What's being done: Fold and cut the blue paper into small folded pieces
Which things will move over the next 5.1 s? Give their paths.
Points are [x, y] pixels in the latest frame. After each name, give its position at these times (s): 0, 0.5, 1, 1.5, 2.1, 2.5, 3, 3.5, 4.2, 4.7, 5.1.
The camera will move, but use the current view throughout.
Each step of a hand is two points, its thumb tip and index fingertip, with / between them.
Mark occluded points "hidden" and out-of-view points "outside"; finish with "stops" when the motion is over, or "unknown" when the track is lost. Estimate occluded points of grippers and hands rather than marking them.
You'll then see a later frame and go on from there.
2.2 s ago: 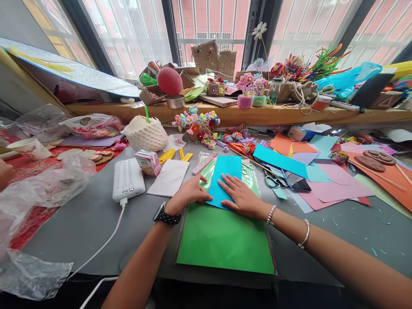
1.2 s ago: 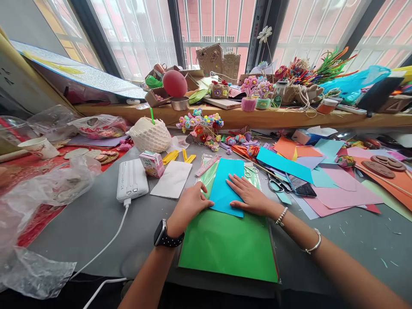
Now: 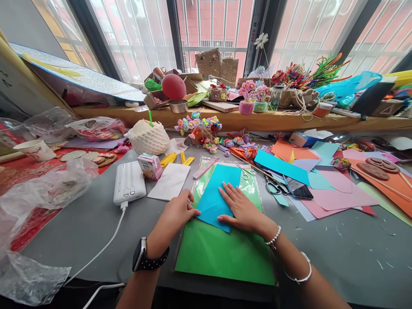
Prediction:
left hand: [198, 213]/[193, 205] [218, 206]/[220, 197] [227, 232]/[225, 203] [226, 226]/[225, 203] [240, 214]/[237, 190] [239, 215]/[236, 190] [239, 215]/[236, 190] [239, 213]/[236, 189] [240, 175]/[242, 171] [239, 173]/[241, 169] [241, 183]/[243, 171]

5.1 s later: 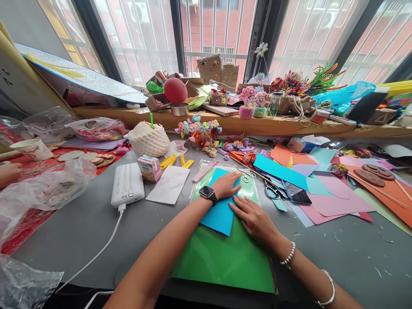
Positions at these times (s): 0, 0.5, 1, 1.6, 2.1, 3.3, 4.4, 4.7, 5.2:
blue paper sheet: [221, 200] [219, 201] [218, 201] [219, 202] [216, 208] [213, 210] [205, 198] [205, 198] [208, 198]
small metal ruler: [205, 172] [205, 172] [205, 172] [205, 172] [205, 172] [212, 164] [216, 166] [221, 169] [228, 171]
left hand: [241, 186]/[243, 175] [242, 186]/[243, 176] [241, 187]/[243, 176] [242, 187]/[243, 177] [235, 185]/[236, 174] [201, 166]/[201, 167] [221, 192]/[217, 170] [218, 168]/[220, 162] [220, 158]/[223, 164]
right hand: [243, 214]/[229, 204] [246, 227]/[230, 218] [246, 240]/[228, 232] [245, 250]/[228, 241] [255, 243]/[239, 238] [228, 184]/[225, 172] [231, 172]/[230, 173] [229, 174]/[228, 176] [226, 173]/[226, 175]

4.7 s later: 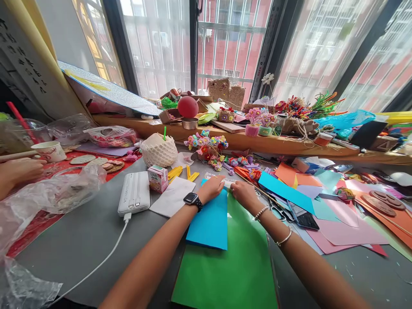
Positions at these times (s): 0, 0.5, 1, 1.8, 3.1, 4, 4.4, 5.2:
small metal ruler: [227, 184] [233, 186] [235, 192] [243, 203] [247, 236] [250, 251] [250, 247] [243, 213]
left hand: [224, 182]/[226, 177] [226, 173]/[228, 178] [226, 178]/[228, 177] [236, 184]/[232, 174] unknown
right hand: [235, 189]/[233, 191] [232, 188]/[231, 190] [235, 197]/[233, 199] [234, 202]/[230, 203] [241, 244]/[237, 247] [243, 262]/[234, 256] [246, 252]/[239, 252] [238, 210]/[235, 213]

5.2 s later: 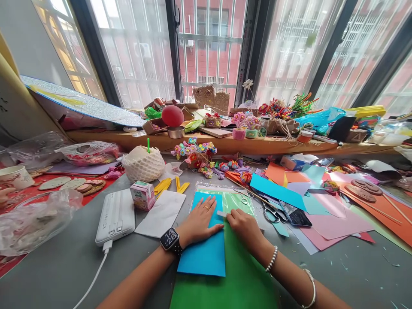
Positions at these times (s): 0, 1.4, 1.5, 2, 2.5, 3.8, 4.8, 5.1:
blue paper sheet: hidden [207, 231] [207, 230] [208, 231] [206, 234] [205, 235] [204, 239] [205, 241]
small metal ruler: [238, 221] [242, 221] [246, 229] [255, 271] [247, 218] [250, 236] [242, 215] [239, 205]
right hand: [233, 219]/[230, 222] [237, 223]/[234, 224] [239, 230]/[235, 230] [248, 283]/[236, 273] [237, 218]/[235, 220] [241, 241]/[235, 236] [237, 214]/[235, 218] [233, 202]/[230, 204]

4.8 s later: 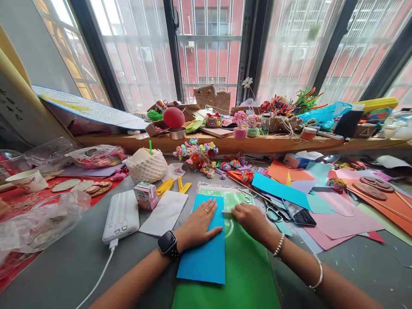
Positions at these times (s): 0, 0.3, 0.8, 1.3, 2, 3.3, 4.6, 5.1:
blue paper sheet: [205, 238] [207, 239] [219, 253] [219, 218] [217, 222] [226, 202] hidden [218, 224]
small metal ruler: [243, 214] [241, 204] [243, 203] hidden hidden hidden [248, 207] [248, 207]
left hand: [222, 230]/[219, 206] [223, 230]/[217, 209] [217, 230]/[218, 212] [209, 200]/[206, 202] [215, 205]/[212, 207] [235, 189]/[227, 177] unknown
right hand: [238, 212]/[237, 217] [234, 201]/[232, 203] [236, 203]/[235, 201] [249, 206]/[246, 208] [244, 200]/[248, 205] [230, 196]/[232, 201] [246, 243]/[235, 232] unknown

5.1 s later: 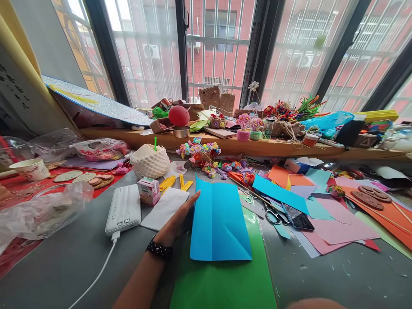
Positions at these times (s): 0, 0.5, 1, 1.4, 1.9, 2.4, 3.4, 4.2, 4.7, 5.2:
blue paper sheet: [220, 222] [222, 212] [227, 184] [227, 167] [227, 191] [230, 190] [217, 236] stops
small metal ruler: [252, 207] [252, 207] [252, 207] [252, 207] [252, 207] [252, 207] [239, 201] [233, 193] [235, 200] [237, 205]
left hand: [201, 194]/[207, 194] [203, 196]/[212, 195] [220, 187]/[209, 161] [210, 150]/[211, 139] [212, 152]/[214, 152] [223, 158]/[225, 156] [213, 198]/[215, 194] [221, 194]/[226, 187] [230, 190]/[227, 189] [227, 187]/[226, 187]

